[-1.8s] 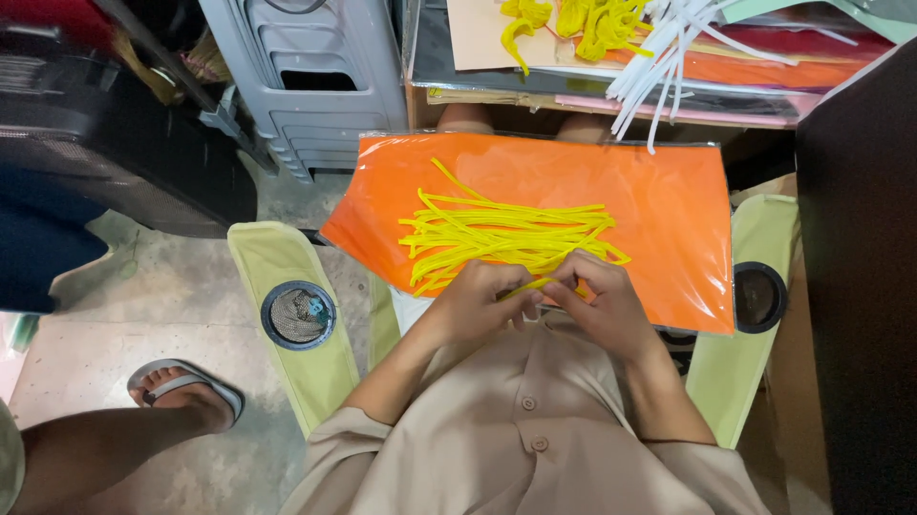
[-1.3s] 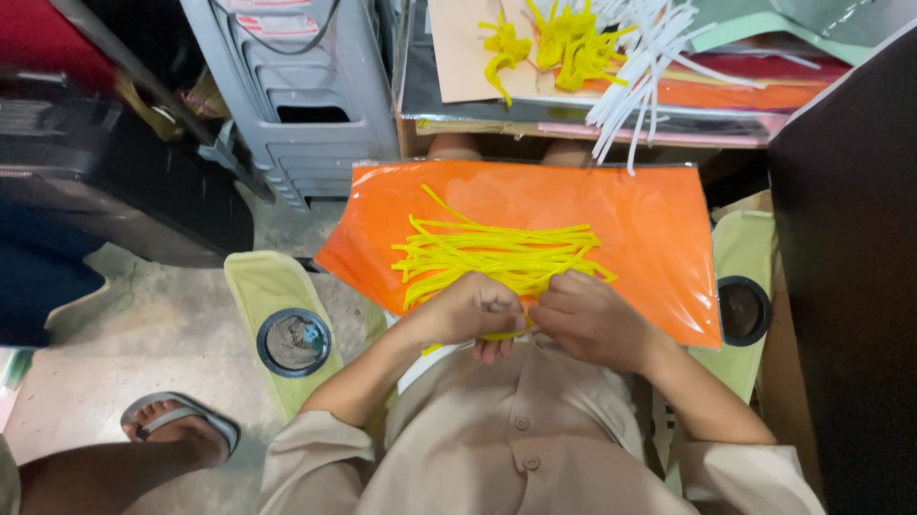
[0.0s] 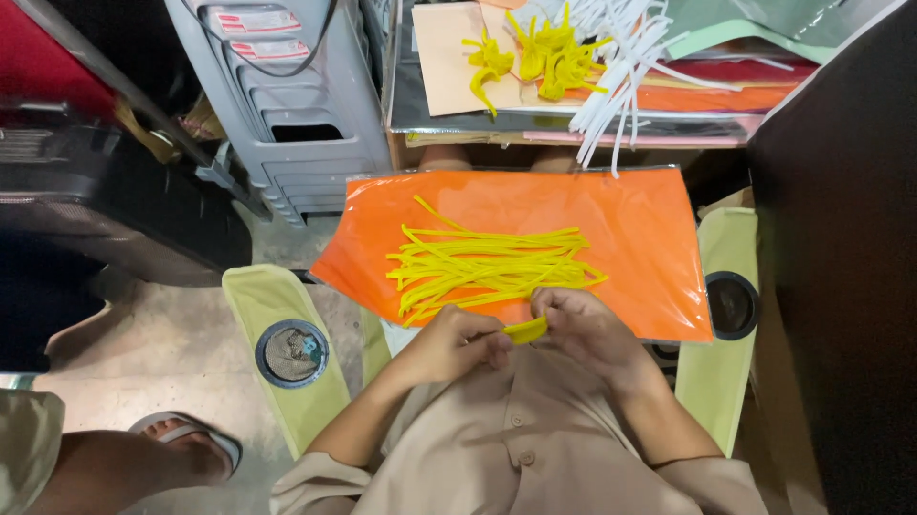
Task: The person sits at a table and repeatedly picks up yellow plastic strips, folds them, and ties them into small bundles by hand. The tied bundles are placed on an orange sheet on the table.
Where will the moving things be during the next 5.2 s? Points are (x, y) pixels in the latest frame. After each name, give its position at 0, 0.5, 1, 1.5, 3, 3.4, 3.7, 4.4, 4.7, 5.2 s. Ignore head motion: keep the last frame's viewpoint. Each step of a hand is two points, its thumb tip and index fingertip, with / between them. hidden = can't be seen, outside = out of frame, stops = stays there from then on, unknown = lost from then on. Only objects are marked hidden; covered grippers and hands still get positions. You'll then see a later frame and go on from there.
folded yellow pipe cleaner bundle: (526, 330) (521, 324) (523, 326) (529, 312) (501, 303) (497, 303) (507, 299) (513, 291) (514, 302) (517, 307)
left hand: (503, 337)/(511, 354) (508, 338)/(518, 357) (504, 338)/(522, 348) (524, 325)/(536, 344) (509, 305)/(518, 340) (509, 329)/(510, 329) (515, 320)/(503, 308) (512, 307)/(502, 316) (508, 315)/(500, 326) (513, 325)/(499, 330)
right hand: (544, 311)/(540, 318) (531, 300)/(523, 307) (535, 302)/(525, 315) (536, 288)/(525, 272) (501, 300)/(487, 286) (494, 287)/(507, 255) (518, 312)/(512, 314) (517, 309)/(518, 306) (514, 320)/(517, 320) (516, 325)/(519, 324)

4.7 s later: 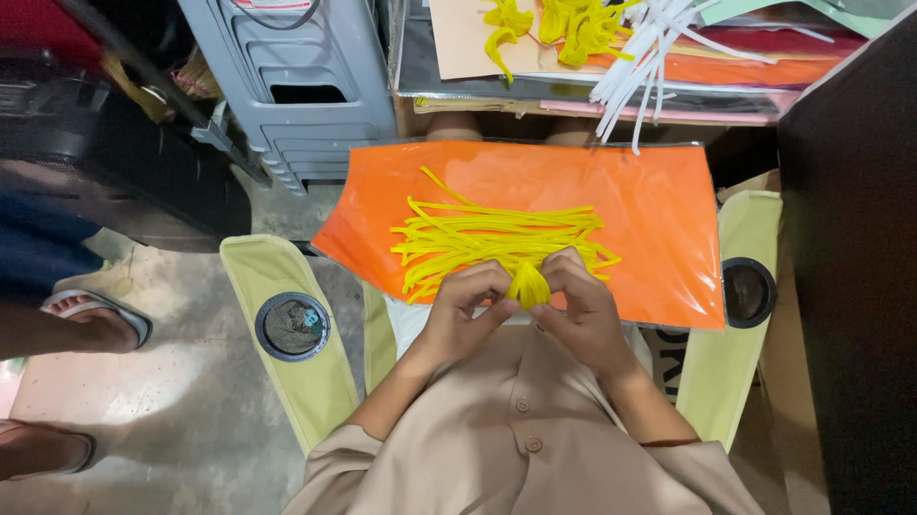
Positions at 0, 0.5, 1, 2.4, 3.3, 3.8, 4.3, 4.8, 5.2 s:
folded yellow pipe cleaner bundle: (529, 285) (530, 289) (524, 293) (506, 287) (556, 31) (568, 36) stops
left hand: (522, 298)/(512, 308) (526, 308)/(510, 311) (510, 311)/(503, 313) (512, 287)/(507, 297) (554, 72)/(556, 44) (540, 134)/(536, 91) (553, 252)/(536, 206) (539, 248)/(535, 218) (537, 247)/(533, 217)

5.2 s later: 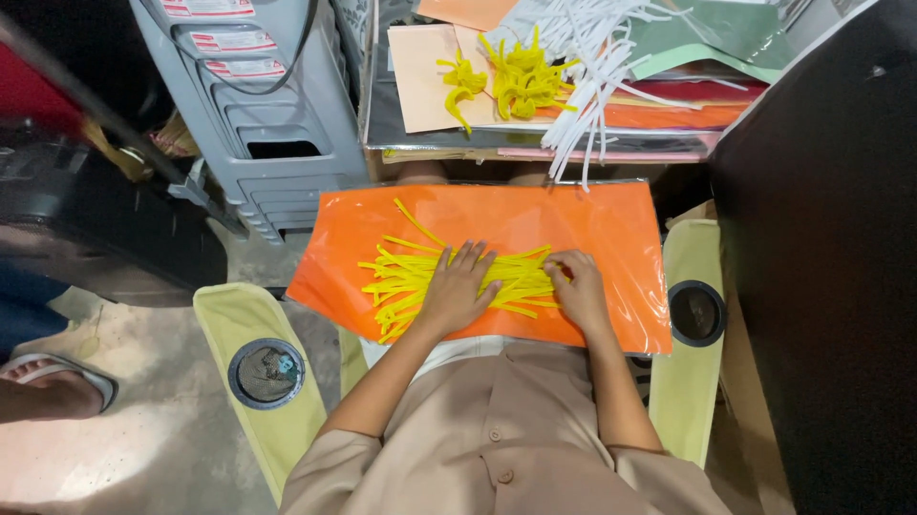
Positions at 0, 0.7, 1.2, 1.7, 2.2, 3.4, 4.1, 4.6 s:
small bunch of yellow pipe cleaners: hidden hidden hidden hidden hidden hidden (537, 253) (562, 247)
right hand: (547, 265)/(545, 261) (567, 250)/(562, 237) (557, 255)/(548, 248) (561, 250)/(555, 250) (567, 245)/(559, 247) (562, 255)/(552, 245) (593, 228)/(583, 227) (634, 213)/(629, 214)

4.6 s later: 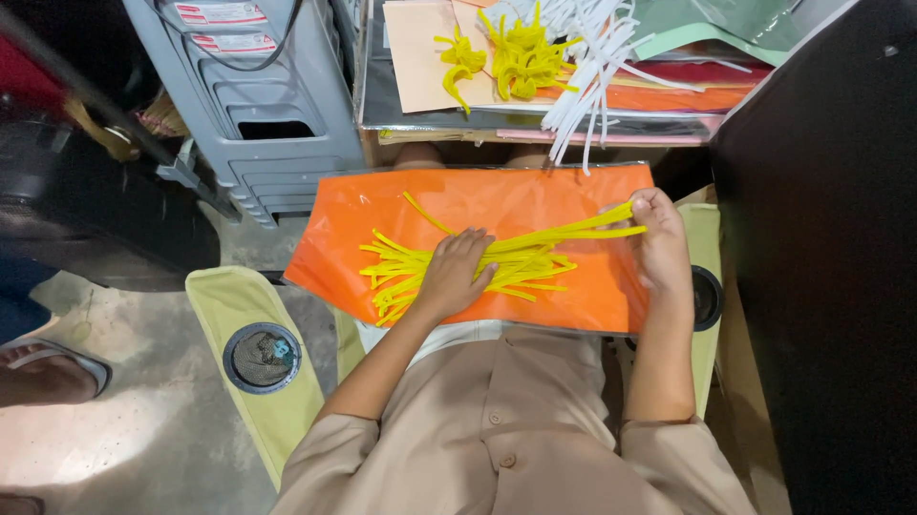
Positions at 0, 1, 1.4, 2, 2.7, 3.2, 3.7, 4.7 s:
small bunch of yellow pipe cleaners: (562, 233) (571, 240) (569, 240) (587, 241) (678, 259) (727, 291) (741, 335) (551, 270)
large pile of yellow pipe cleaners: (466, 269) (466, 269) (466, 269) (466, 269) (466, 269) (456, 268) (504, 251) (498, 257)
left hand: (494, 264)/(493, 242) (498, 263)/(514, 224) (541, 243)/(547, 231) (520, 229)/(529, 232) (508, 229)/(508, 216) (460, 300)/(452, 230) (505, 267)/(503, 241) (567, 236)/(578, 268)
right hand: (635, 199)/(630, 200) (644, 221)/(638, 222) (634, 226)/(629, 228) (669, 230)/(662, 233) (829, 276)/(835, 268) (886, 313)/(860, 322) (916, 392)/(882, 396) (597, 240)/(597, 223)

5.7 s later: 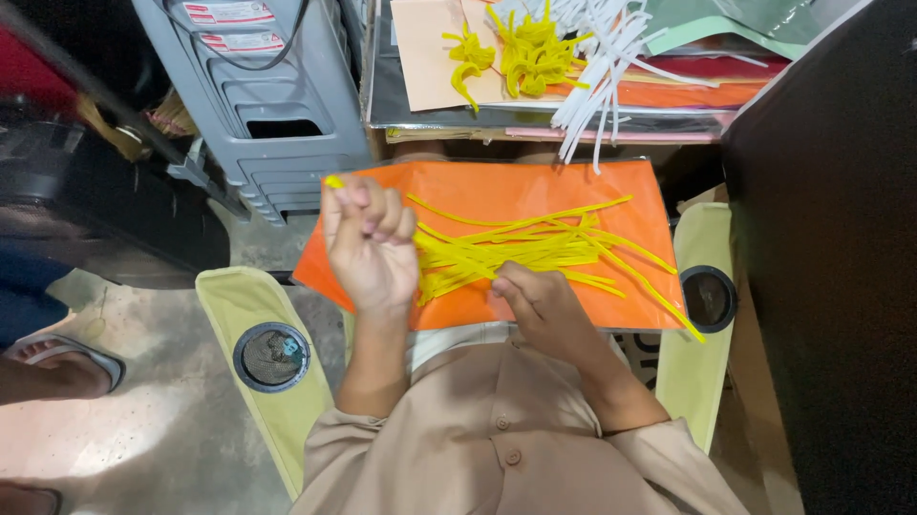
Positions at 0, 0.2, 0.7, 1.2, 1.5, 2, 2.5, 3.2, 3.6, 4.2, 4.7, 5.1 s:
small bunch of yellow pipe cleaners: (466, 263) (449, 269) (429, 266) (466, 280) (501, 300) (515, 331) (502, 344) (534, 268) (434, 256) (430, 275) (436, 287) (464, 289)
left hand: (348, 191)/(360, 202) (307, 198)/(324, 209) (252, 220)/(276, 226) (367, 223)/(387, 229) (528, 257)/(531, 265) (541, 260)/(543, 294) (553, 293)/(552, 325) (535, 268)/(540, 273) (385, 197)/(419, 189) (376, 210)/(405, 212) (396, 216)/(414, 232) (458, 250)/(483, 265)
right hand: (498, 274)/(496, 299) (507, 291)/(507, 317) (536, 286)/(519, 302) (575, 261)/(562, 265) (568, 268)/(556, 276) (566, 265)/(565, 272) (560, 285)/(559, 283) (543, 266)/(551, 255) (468, 287)/(458, 288) (444, 323)/(452, 306) (466, 317)/(459, 328) (475, 305)/(463, 312)

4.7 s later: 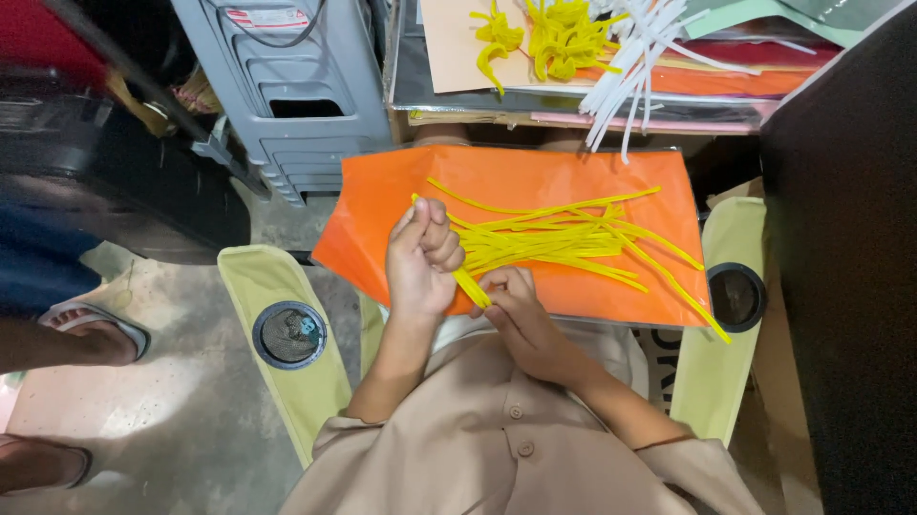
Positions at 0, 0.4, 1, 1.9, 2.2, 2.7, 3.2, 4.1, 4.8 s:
small bunch of yellow pipe cleaners: (458, 275) (487, 278) (472, 286) (462, 284) (467, 283) (506, 271) (510, 285) (525, 341) (521, 287)
left hand: (420, 201)/(438, 217) (483, 238)/(507, 254) (433, 229)/(463, 249) (412, 237)/(447, 249) (408, 236)/(442, 243) (481, 235)/(509, 245) (518, 258)/(547, 268) (540, 313)/(539, 337) (532, 282)/(531, 293)
right hand: (488, 307)/(480, 317) (498, 295)/(485, 301) (496, 305)/(499, 343) (492, 306)/(486, 339) (501, 299)/(503, 327) (540, 270)/(541, 266) (527, 257)/(533, 260) (537, 308)/(531, 308) (523, 271)/(534, 281)

